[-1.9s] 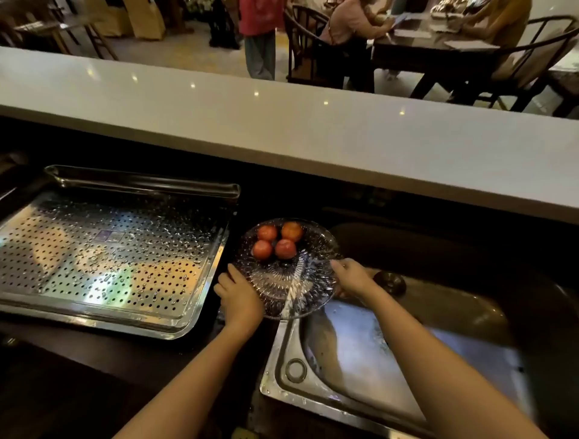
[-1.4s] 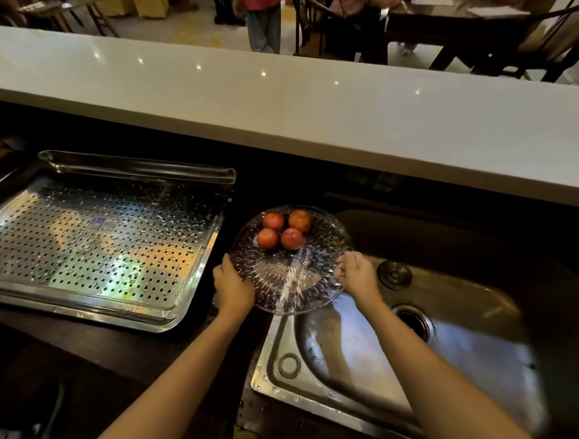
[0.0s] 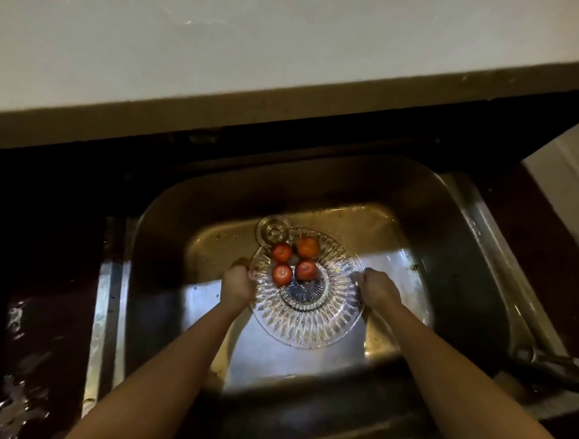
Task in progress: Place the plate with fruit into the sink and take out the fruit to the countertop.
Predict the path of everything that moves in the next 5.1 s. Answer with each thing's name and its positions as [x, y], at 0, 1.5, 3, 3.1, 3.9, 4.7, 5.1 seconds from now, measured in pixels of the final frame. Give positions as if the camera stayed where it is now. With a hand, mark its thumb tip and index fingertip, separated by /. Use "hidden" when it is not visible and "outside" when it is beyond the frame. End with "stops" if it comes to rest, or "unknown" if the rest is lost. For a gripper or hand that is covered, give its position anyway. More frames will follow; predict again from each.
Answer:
clear patterned glass plate: [306, 288] [309, 301] stops
deep red plum: [282, 274] [249, 231] [214, 27] stops
red and yellowish plum: [307, 271] [290, 222] [286, 21] stops
bright red plum: [282, 253] hidden [271, 291] [271, 291] [286, 255] [341, 188] outside
orange-red plum: [308, 248] [270, 307] [270, 307] [270, 307] [307, 250] [435, 155] hidden
left hand: [252, 281]/[251, 270] [261, 249]/[242, 214] [225, 178]/[207, 132] [253, 233]/[245, 197] [291, 266]/[283, 237] [368, 210]/[356, 147] outside
right hand: [355, 270]/[362, 282] [278, 235]/[292, 203] [330, 139]/[341, 95] [326, 208]/[331, 185] [300, 259]/[311, 251] [385, 189]/[411, 119] outside

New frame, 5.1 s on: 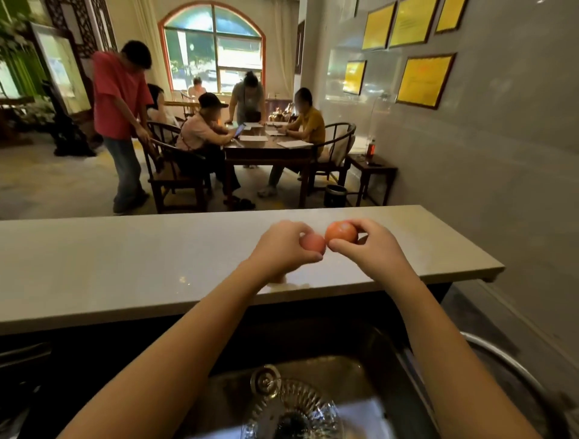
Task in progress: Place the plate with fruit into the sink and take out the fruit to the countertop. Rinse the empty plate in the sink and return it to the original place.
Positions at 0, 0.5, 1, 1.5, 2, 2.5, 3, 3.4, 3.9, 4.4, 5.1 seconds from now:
clear patterned glass plate: [291, 418] [291, 418] [291, 418] [291, 418] outside [315, 407] [364, 387] [380, 387] [386, 394] [392, 384] [402, 377]
bright red plum: [313, 243] [310, 259] [303, 260] stops
orange-red plum: [341, 234] [334, 260] stops
left hand: [323, 254]/[316, 235] [319, 263]/[309, 253] [313, 261]/[303, 238] [278, 398]/[272, 380] [245, 426]/[240, 428] [261, 381]/[263, 376] [300, 353]/[305, 349] [315, 352]/[319, 347] [320, 350]/[322, 346] [413, 416]/[409, 378] [384, 402]/[381, 362]
right hand: [329, 240]/[339, 217] [323, 265]/[334, 253] [330, 266]/[346, 243] [317, 394]/[325, 378] [336, 434]/[347, 429] [374, 402]/[377, 399] outside outside [475, 405]/[456, 403] [464, 389]/[437, 396] [477, 391]/[446, 388]

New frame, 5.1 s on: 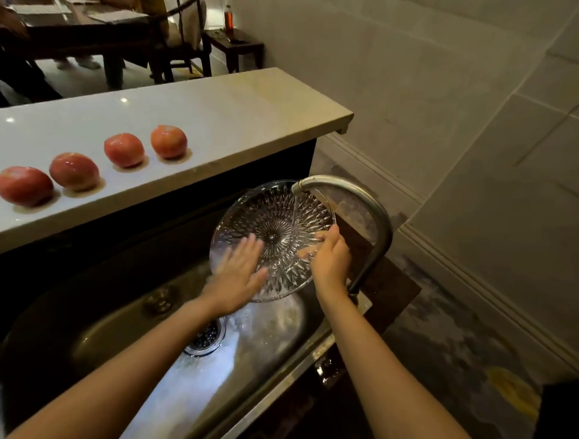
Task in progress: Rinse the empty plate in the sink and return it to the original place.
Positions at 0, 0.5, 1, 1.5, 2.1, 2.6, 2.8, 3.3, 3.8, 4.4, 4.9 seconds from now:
clear patterned glass plate: [272, 240] [269, 236] [249, 251] [257, 233] [241, 250] [254, 253] [269, 248] [271, 250] [270, 248] [271, 255] [247, 246]
left hand: [266, 268]/[258, 236] [249, 221]/[247, 198] [292, 225]/[289, 198] [267, 301]/[269, 263] [221, 238]/[234, 230] [204, 224]/[206, 229] [267, 241]/[252, 219] [262, 204]/[257, 196] [291, 190]/[291, 184] [293, 199]/[289, 195] [235, 268]/[258, 230]
right hand: [335, 226]/[313, 234] [335, 228]/[310, 235] [321, 238]/[296, 247] [322, 220]/[299, 232] [294, 220]/[289, 230] [303, 216]/[304, 233] [322, 204]/[313, 225] [327, 211]/[316, 227] [327, 210]/[316, 225] [323, 214]/[305, 219] [301, 211]/[288, 220]

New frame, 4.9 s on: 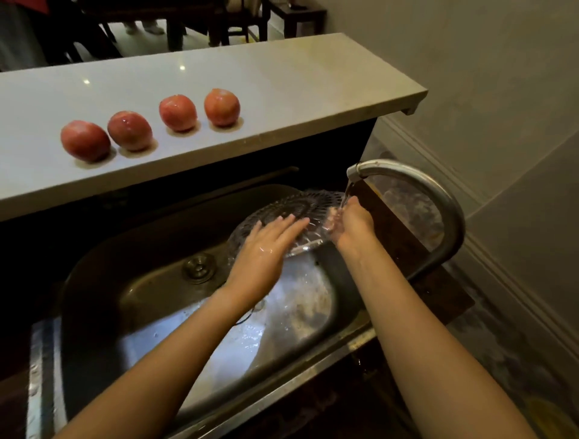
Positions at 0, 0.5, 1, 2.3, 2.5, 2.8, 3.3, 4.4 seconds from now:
clear patterned glass plate: [288, 228] [294, 231] [298, 240] [299, 226] [292, 232] [263, 237] [268, 236] [126, 282]
metal faucet handle: [372, 295] [372, 295] hidden hidden hidden [385, 280] [384, 292] hidden
left hand: [273, 248]/[302, 212] [250, 221]/[259, 207] [357, 230]/[358, 201] [252, 203]/[235, 182] [234, 219]/[234, 229] [212, 214]/[216, 223] [223, 215]/[223, 226] outside/[0, 315]
right hand: [350, 198]/[334, 205] [356, 210]/[351, 223] [373, 215]/[359, 220] [366, 213]/[351, 217] [361, 214]/[347, 222] [363, 270]/[366, 257] [370, 278]/[361, 276] [192, 251]/[188, 265]

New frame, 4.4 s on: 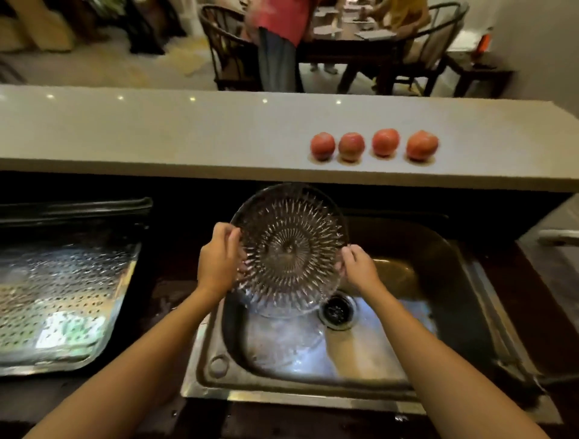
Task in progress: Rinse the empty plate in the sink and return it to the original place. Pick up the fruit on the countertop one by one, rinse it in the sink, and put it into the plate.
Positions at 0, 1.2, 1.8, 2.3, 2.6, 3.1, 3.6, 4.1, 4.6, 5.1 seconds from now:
clear patterned glass plate: [289, 250] [222, 282] [220, 272] stops
deep red plum: [323, 146] [323, 146] [329, 148] [333, 156] [394, 210] [479, 273] [489, 277] [497, 282] [507, 278] [503, 284]
metal faucet handle: hidden hidden hidden hidden hidden [545, 368] [536, 371] [540, 371] [517, 369] [517, 369]
left hand: [235, 230]/[238, 235] [196, 274]/[189, 252] [344, 156]/[319, 118] [350, 163]/[340, 138] [408, 227]/[411, 202] [496, 290]/[497, 270] [506, 292]/[504, 270] [517, 296]/[513, 276] [516, 261]/[532, 272] [518, 268]/[530, 279]
right hand: [344, 249]/[338, 258] [268, 251]/[270, 261] [371, 182]/[392, 160] [359, 208]/[392, 166] [404, 237]/[426, 202] [530, 346]/[523, 341] [520, 345]/[512, 345] [524, 342]/[513, 343] [523, 259]/[498, 258] [523, 266]/[499, 263]

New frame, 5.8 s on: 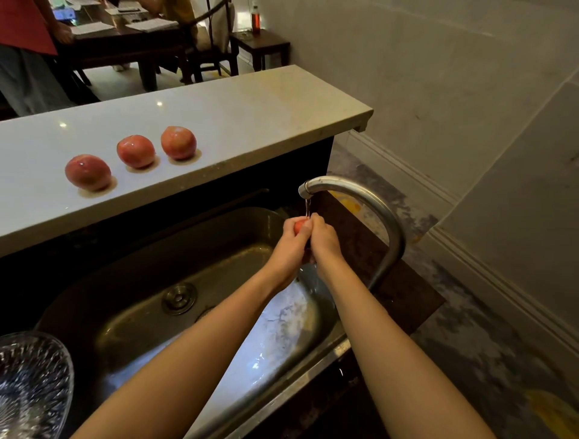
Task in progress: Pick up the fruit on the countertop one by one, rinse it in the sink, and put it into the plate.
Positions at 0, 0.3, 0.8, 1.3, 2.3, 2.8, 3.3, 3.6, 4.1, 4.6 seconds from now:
deep red plum: [302, 228] [303, 223] [300, 229] [315, 235] [313, 242] [256, 269] outside outside outside outside
metal faucet handle: [338, 303] [338, 303] hidden hidden [350, 297] [340, 304] hidden hidden hidden hidden
left hand: [309, 221]/[310, 220] [294, 206]/[316, 228] [306, 217]/[309, 226] [301, 219]/[327, 237] [327, 236]/[315, 235] [270, 263]/[261, 247] [59, 359]/[39, 344] outside outside [25, 281]/[25, 250]
right hand: [313, 212]/[296, 225] [300, 221]/[296, 211] [309, 221]/[300, 221] [324, 219]/[306, 224] [337, 288]/[332, 286] [260, 278]/[271, 241] [49, 371]/[43, 342] outside outside [65, 278]/[79, 240]

